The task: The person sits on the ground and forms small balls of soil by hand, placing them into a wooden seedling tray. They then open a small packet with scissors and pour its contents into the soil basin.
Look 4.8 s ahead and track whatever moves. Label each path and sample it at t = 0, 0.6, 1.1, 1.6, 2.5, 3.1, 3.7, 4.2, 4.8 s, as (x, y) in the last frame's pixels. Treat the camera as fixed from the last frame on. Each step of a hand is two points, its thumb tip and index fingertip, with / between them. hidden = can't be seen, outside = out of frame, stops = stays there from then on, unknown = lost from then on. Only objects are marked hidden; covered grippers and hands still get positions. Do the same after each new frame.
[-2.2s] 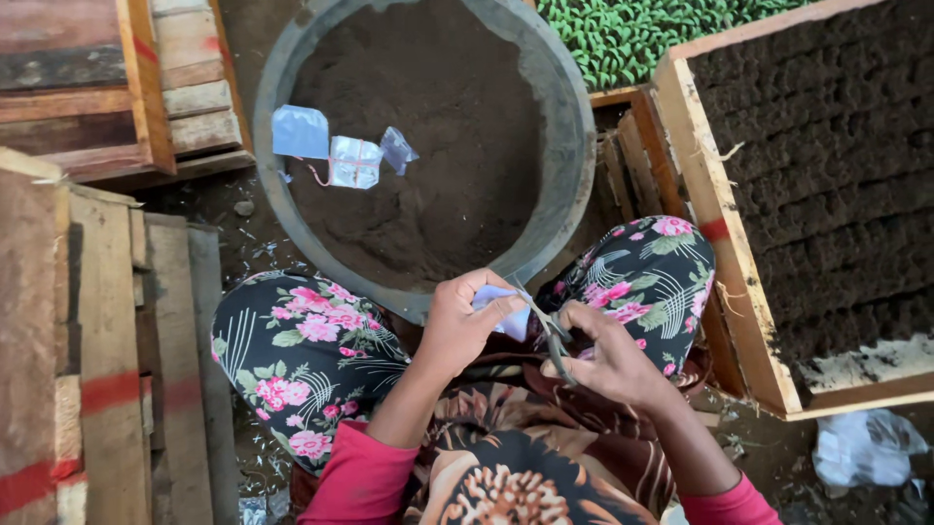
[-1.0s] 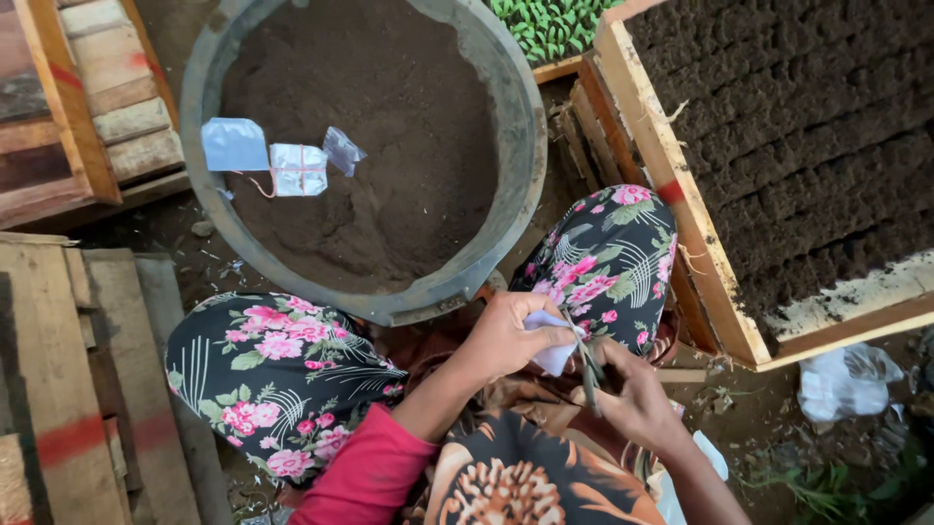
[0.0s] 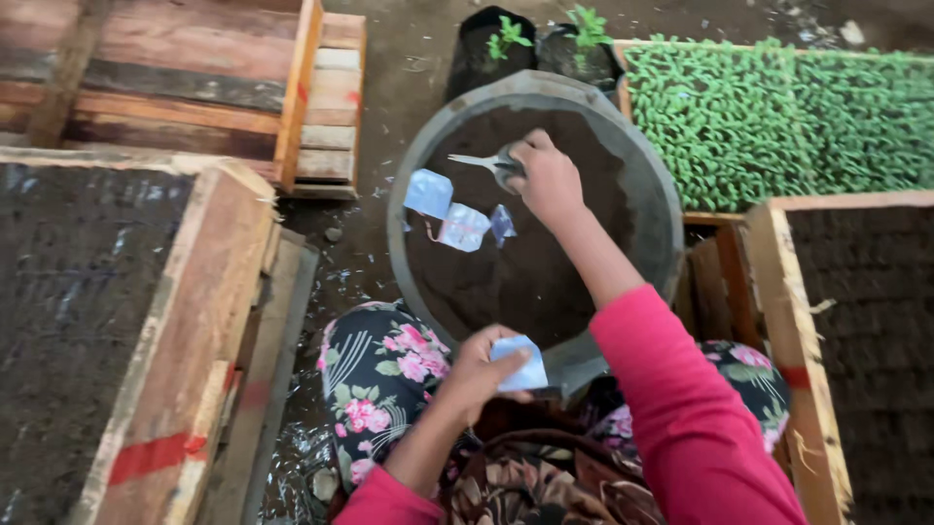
metal scissors with grey handles: (493, 163) (460, 141) stops
pale blue stack of small plastic bags: (518, 363) (429, 236) (426, 238) (426, 238) (433, 242) (447, 251) (454, 263) (432, 258) (432, 258)
small clear crinkled plastic packet: (502, 225) (502, 225) (497, 221) (499, 228) (493, 241) (500, 238) (506, 242) (492, 261) (457, 222)
left hand: (526, 350)/(524, 343) (437, 234)/(433, 223) (429, 237)/(425, 225) (432, 238)/(425, 223) (437, 242)/(432, 227) (447, 243)/(440, 230) (459, 260)/(452, 241) (478, 242)/(479, 225) (462, 223)/(448, 215)
right hand: (514, 186)/(518, 162) (497, 149)/(494, 142) (508, 222)/(510, 225) (508, 234)/(509, 229) (506, 245)/(508, 240) (519, 246)/(520, 246) (521, 252)/(521, 251) (489, 266)/(492, 266) (487, 143)/(475, 131)

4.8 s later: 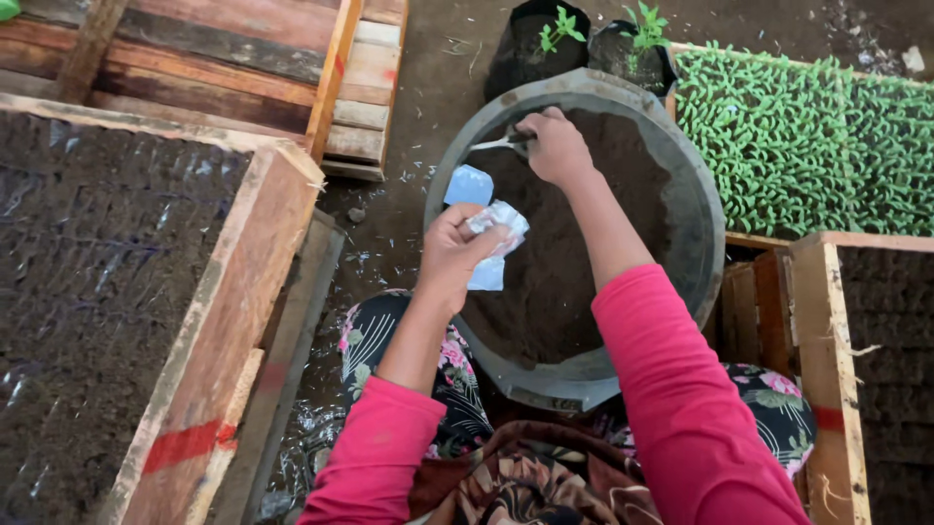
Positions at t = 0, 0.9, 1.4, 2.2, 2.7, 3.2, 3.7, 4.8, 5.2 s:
metal scissors with grey handles: (511, 141) (586, 297) (577, 305) (593, 288) (602, 268) (596, 266) (616, 256) (591, 288) (571, 311)
small clear crinkled plastic packet: (499, 225) (534, 270) (538, 289) (536, 297) (542, 294) (551, 292) (556, 272) (525, 275) (528, 275)
left hand: (509, 229)/(493, 218) (543, 266)/(541, 257) (549, 283)/(550, 274) (545, 288)/(552, 280) (550, 303)/(546, 259) (546, 296)/(545, 273) (542, 271)/(545, 275) (546, 278)/(529, 239) (547, 277)/(527, 240)
right hand: (533, 142)/(522, 128) (571, 330)/(579, 313) (572, 342)/(588, 322) (575, 316)/(596, 318) (569, 278)/(579, 295) (559, 285)/(568, 282) (583, 269)/(591, 287) (574, 320)/(581, 305) (553, 337)/(561, 327)

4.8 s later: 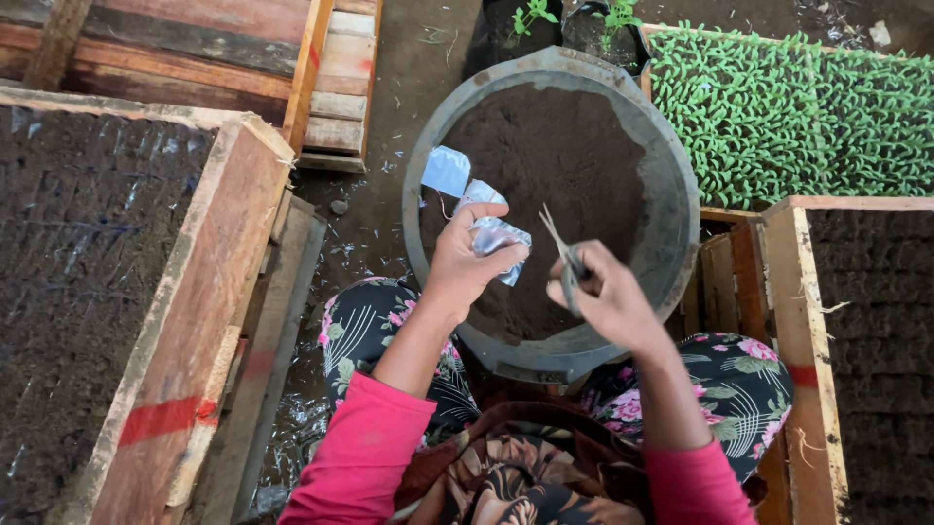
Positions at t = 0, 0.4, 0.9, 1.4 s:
metal scissors with grey handles: (565, 255) (546, 280) (539, 273) (557, 197)
left hand: (522, 249)/(504, 213) (522, 247)/(502, 213) (520, 244)/(497, 216) (512, 245)/(484, 222)
right hand: (550, 289)/(557, 275) (531, 307)/(539, 297) (525, 296)/(544, 304) (543, 208)/(559, 225)

